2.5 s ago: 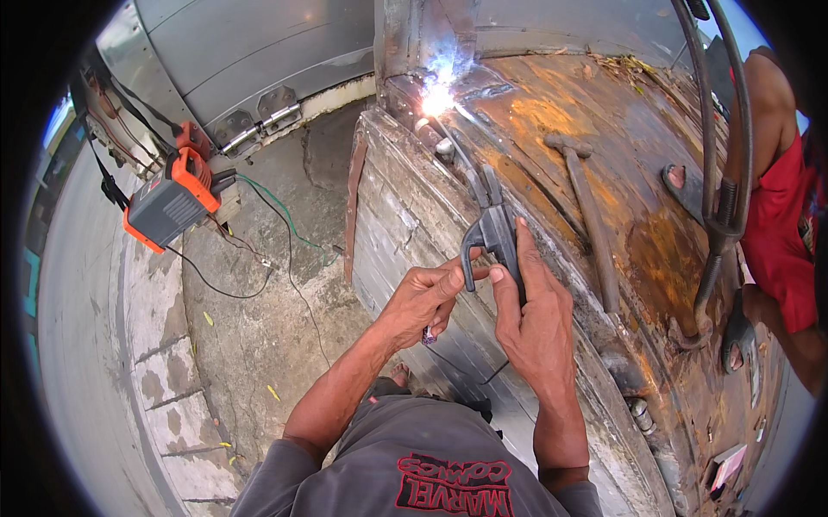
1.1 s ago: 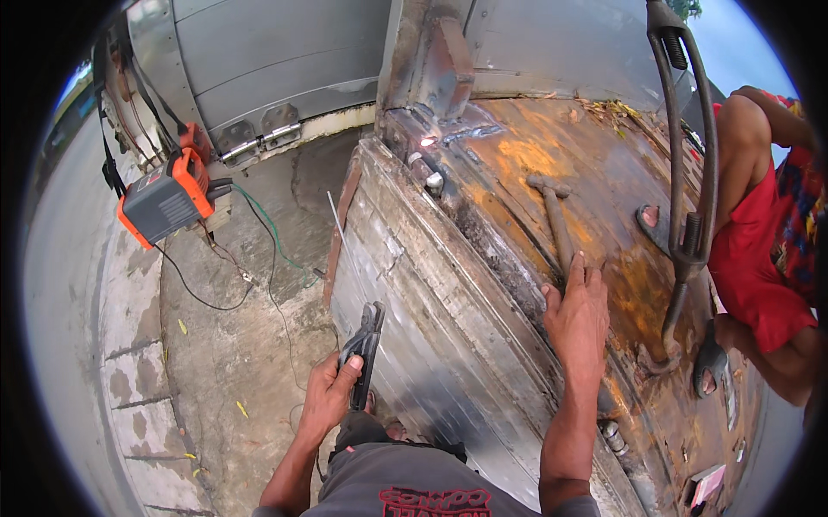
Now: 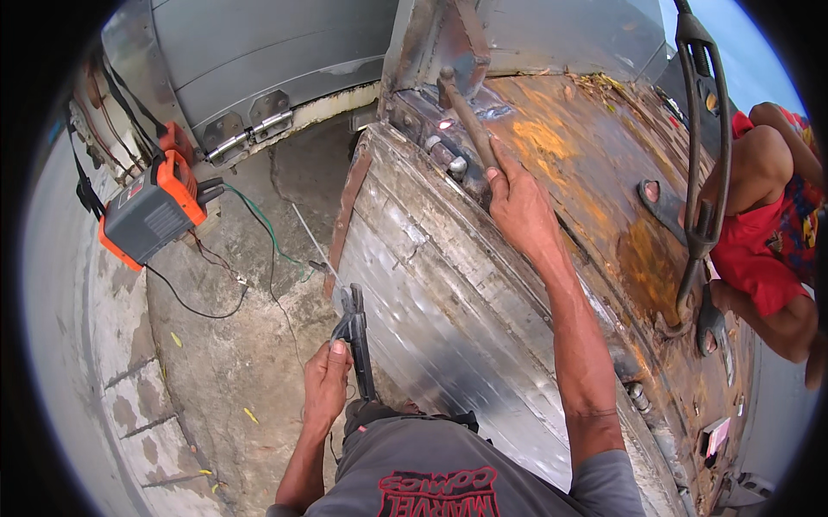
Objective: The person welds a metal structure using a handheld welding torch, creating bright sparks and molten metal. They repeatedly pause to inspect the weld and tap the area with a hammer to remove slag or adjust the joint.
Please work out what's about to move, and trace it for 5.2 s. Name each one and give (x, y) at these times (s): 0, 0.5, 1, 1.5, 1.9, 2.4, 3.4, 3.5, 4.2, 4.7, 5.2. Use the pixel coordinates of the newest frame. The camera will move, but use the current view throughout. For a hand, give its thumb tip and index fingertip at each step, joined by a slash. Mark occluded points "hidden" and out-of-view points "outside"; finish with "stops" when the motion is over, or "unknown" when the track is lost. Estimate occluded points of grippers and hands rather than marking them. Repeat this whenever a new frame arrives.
black welding electrode holder with rod: (354, 333) (349, 339) (342, 341) (347, 340) (359, 328) (494, 295) (547, 242) (547, 243) (541, 239) stops
rusty ball-peen hammer: (471, 125) (478, 87) (471, 57) (462, 116) (499, 108) (576, 198) stops
left hand: (336, 340)/(348, 366) (328, 346)/(343, 371) (323, 347)/(338, 373) (326, 345)/(340, 371) (339, 340)/(350, 359) (470, 314)/(476, 335) (518, 260)/(463, 241) (518, 261)/(462, 244) (514, 258)/(454, 246) (513, 259)/(459, 247) (513, 256)/(464, 245)
right hand: (495, 172)/(501, 138) (505, 149)/(509, 118) (486, 131)/(494, 93) (483, 151)/(483, 117) (529, 161)/(531, 130) (554, 290)/(555, 244) (522, 280)/(564, 227) (521, 280)/(563, 227) (517, 276)/(560, 224) stops

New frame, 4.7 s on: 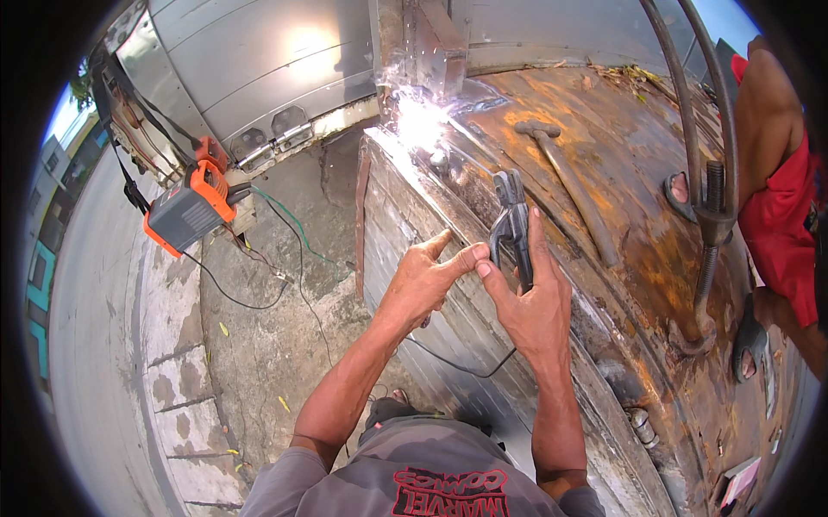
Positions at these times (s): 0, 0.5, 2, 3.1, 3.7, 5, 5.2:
left hand: (483, 250)/(446, 242) (482, 247)/(449, 240) (473, 235)/(449, 236) (482, 241)/(440, 240) stops
right hand: (481, 266)/(538, 211) (479, 264)/(534, 211) (471, 254)/(529, 203) stops

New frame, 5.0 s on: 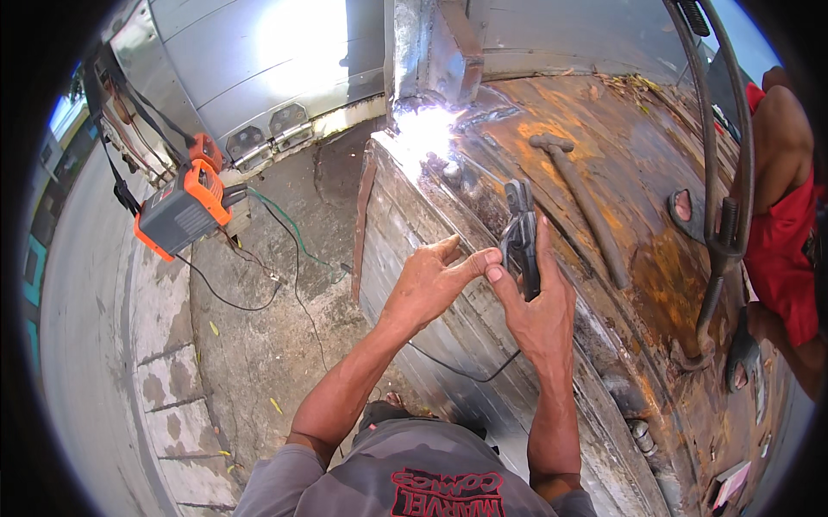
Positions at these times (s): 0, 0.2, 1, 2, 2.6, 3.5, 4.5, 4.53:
black welding electrode holder with rod: (521, 237) (523, 239) (453, 271) (372, 335) (361, 335) (356, 338) (349, 334) (348, 334)
rusty ball-peen hammer: (583, 202) (583, 202) (583, 202) (477, 149) (454, 159) (451, 90) (469, 119) (468, 118)
left hand: (496, 258)/(445, 244) (497, 259)/(447, 245) (457, 292)/(465, 315) (374, 351)/(385, 342) (361, 354)/(372, 345) (358, 355)/(369, 345) (355, 348)/(367, 344) (354, 347)/(367, 344)
right hand: (489, 271)/(542, 225) (491, 272)/(545, 227) (446, 319)/(492, 243) (513, 200)/(497, 154) (488, 193)/(449, 160) (469, 129)/(470, 90) (481, 167)/(483, 126) (478, 168)/(481, 128)

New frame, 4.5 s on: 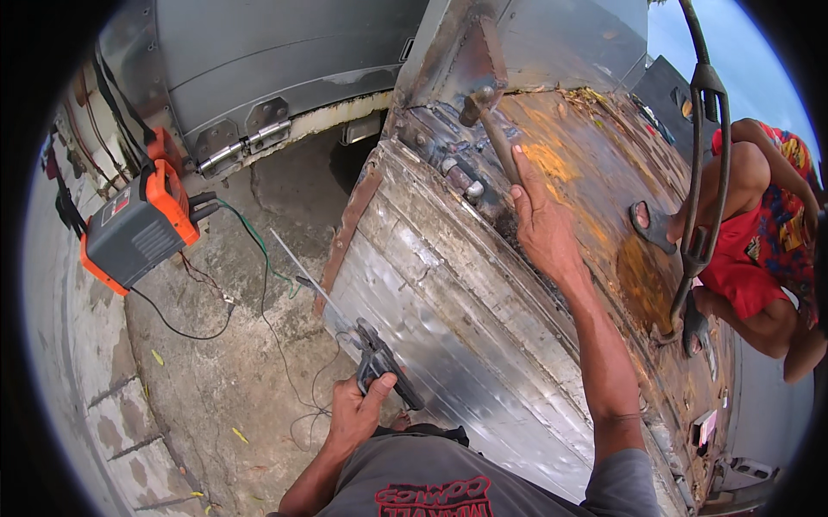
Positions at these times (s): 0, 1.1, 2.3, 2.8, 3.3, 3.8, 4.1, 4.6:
black welding electrode holder with rod: (375, 361) (417, 368) (496, 303) (483, 277) (459, 263) (449, 250) stops
rusty ball-peen hammer: (498, 141) (463, 129) (559, 192) (570, 200) stops
left hand: (390, 373)/(394, 367) (433, 386)/(428, 378) (502, 322)/(488, 321) (458, 288)/(474, 282) (439, 289)/(426, 255) (425, 273)/(428, 257) stops
right hand: (512, 192)/(513, 153) (491, 150)/(486, 115) (574, 230)/(556, 205) (480, 317)/(492, 263) (465, 302)/(481, 260) (454, 287)/(469, 252) stops

